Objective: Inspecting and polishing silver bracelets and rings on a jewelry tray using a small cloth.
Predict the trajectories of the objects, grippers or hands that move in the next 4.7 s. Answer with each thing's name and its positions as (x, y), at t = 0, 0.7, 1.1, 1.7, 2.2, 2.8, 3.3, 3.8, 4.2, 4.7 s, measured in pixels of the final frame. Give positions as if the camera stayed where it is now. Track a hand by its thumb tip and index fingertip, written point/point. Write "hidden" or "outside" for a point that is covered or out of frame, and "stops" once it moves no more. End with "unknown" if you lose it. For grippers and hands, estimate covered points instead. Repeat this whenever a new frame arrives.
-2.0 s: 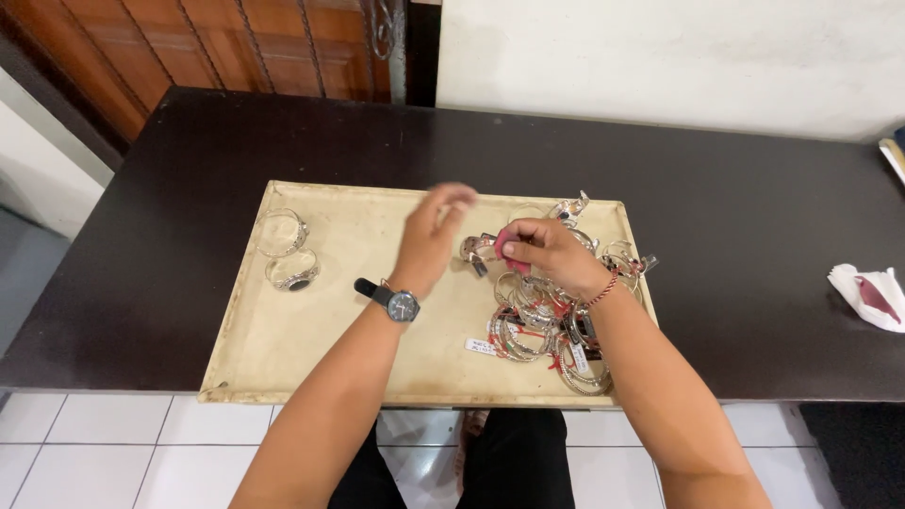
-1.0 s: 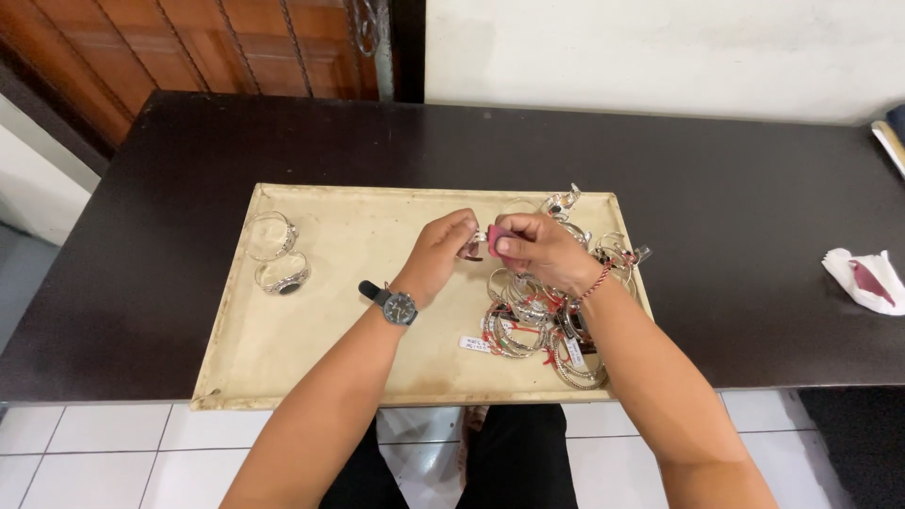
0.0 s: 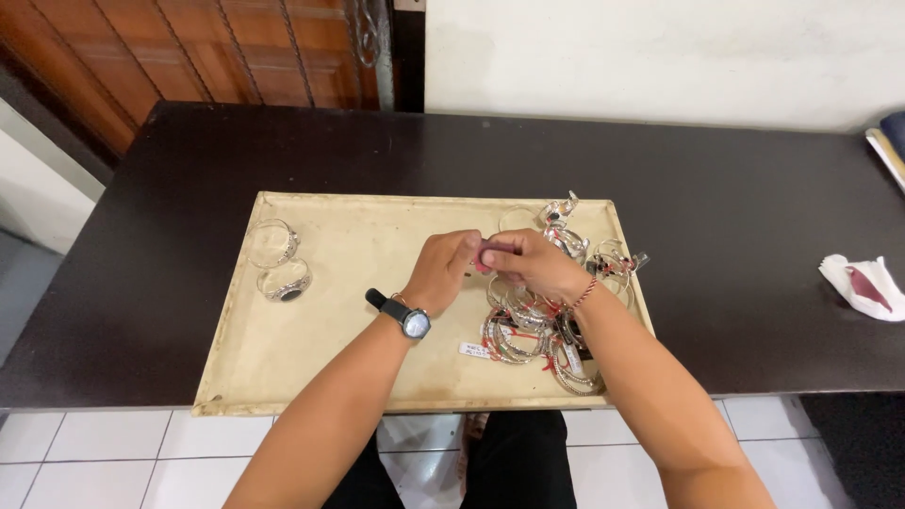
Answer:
pink polishing cloth: (489, 253) (486, 253) (487, 244) (484, 252) (484, 249) (490, 242) (485, 249) (492, 246) (493, 245) (499, 230)
ornate silver cuff bracelet: (474, 263) (473, 252) (478, 255) (469, 249) (468, 246) (467, 242) (474, 255) (477, 254) (476, 252) (471, 228)
left hand: (471, 226)/(470, 266) (466, 219)/(463, 263) (472, 226)/(473, 265) (458, 217)/(458, 262) (458, 220)/(469, 264) (446, 208)/(464, 248) (472, 222)/(473, 262) (462, 224)/(465, 264) (467, 227)/(462, 264) (445, 207)/(457, 242)
right hand: (481, 257)/(484, 266) (484, 255)/(492, 262) (488, 243)/(491, 256) (476, 255)/(482, 254) (479, 254)/(488, 255) (484, 247)/(481, 243) (487, 245)/(489, 258) (491, 244)/(494, 255) (489, 245)/(493, 252) (494, 231)/(497, 218)

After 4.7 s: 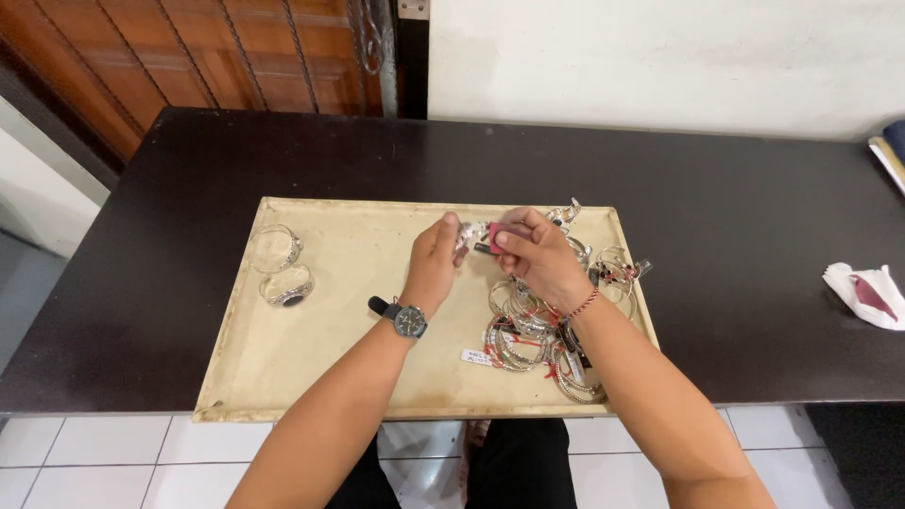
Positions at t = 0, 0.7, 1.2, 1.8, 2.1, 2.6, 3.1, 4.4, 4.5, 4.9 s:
ornate silver cuff bracelet: (474, 235) (495, 237) (498, 236) (484, 221) (502, 248) (492, 233) (481, 221) stops
left hand: (448, 213)/(460, 248) (505, 256)/(500, 248) (503, 254)/(500, 242) (493, 242)/(489, 229) (512, 264)/(505, 251) (503, 253)/(497, 241) (495, 239)/(491, 232) (490, 240)/(494, 231) (491, 243)/(493, 234) (482, 238)/(490, 233)
right hand: (497, 237)/(500, 224) (507, 221)/(510, 234) (509, 226)/(513, 237) (495, 234)/(502, 236) (502, 224)/(507, 236) (494, 233)/(500, 233) (518, 214)/(520, 206) (498, 231)/(499, 228) (498, 231)/(499, 234) (495, 235)/(500, 236)

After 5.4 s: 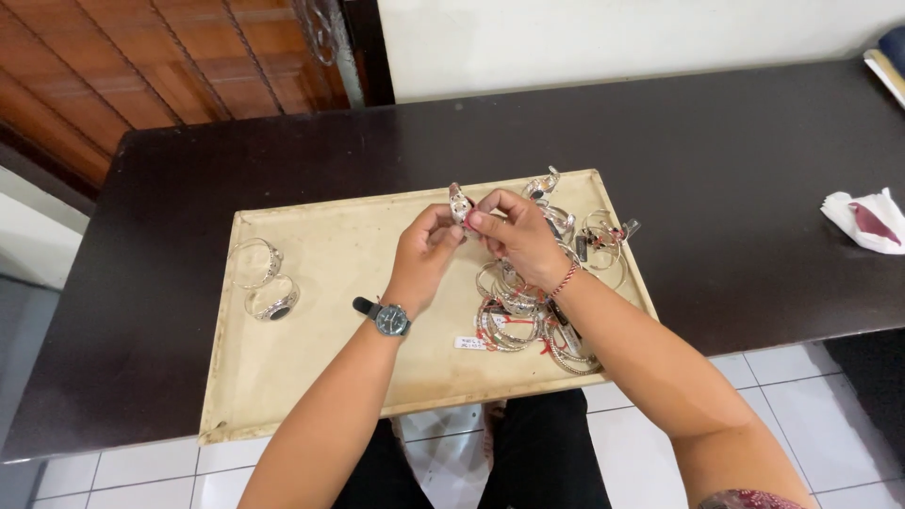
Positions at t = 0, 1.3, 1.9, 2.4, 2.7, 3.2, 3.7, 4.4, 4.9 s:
pink polishing cloth: (471, 221) (482, 201) (490, 201) (493, 204) (482, 198) (472, 207) (474, 204) (468, 211) (481, 197)
ornate silver cuff bracelet: (460, 206) (467, 197) (474, 199) (480, 204) (467, 204) (465, 193) (460, 200) (455, 192) (473, 185)
left hand: (462, 225)/(467, 213) (470, 233)/(475, 210) (478, 248)/(488, 219) (483, 250)/(484, 218) (468, 232)/(463, 200) (463, 226)/(457, 198) (463, 228)/(457, 203) (458, 220)/(452, 198) (434, 204)/(444, 207)
right hand: (469, 215)/(479, 217) (473, 215)/(483, 209) (478, 209)/(493, 208) (479, 209)/(490, 217) (498, 186)/(481, 199) (466, 228)/(471, 220) (467, 223)/(471, 222) (472, 220)/(471, 215) (483, 209)/(481, 202)

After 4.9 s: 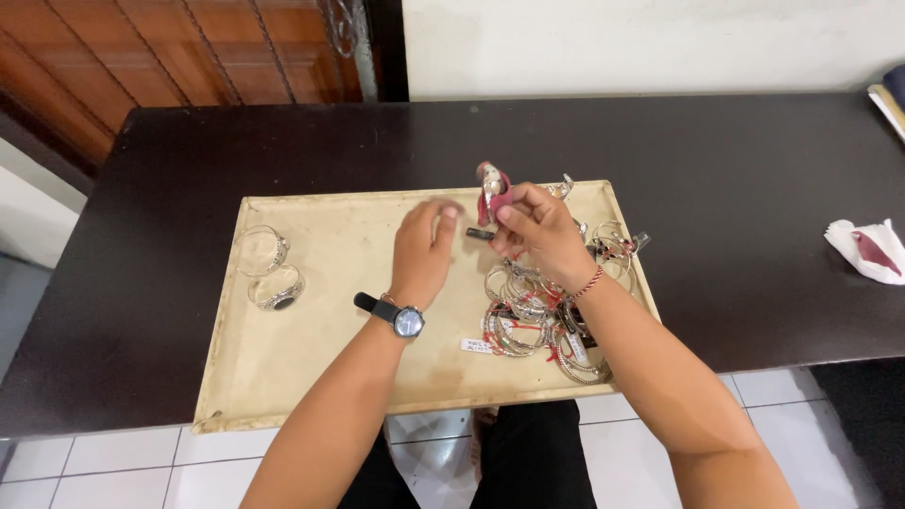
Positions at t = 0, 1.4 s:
pink polishing cloth: (498, 199) (471, 223)
ornate silver cuff bracelet: (491, 187) (461, 234)
right hand: (500, 211)/(498, 204) (474, 232)/(472, 210)

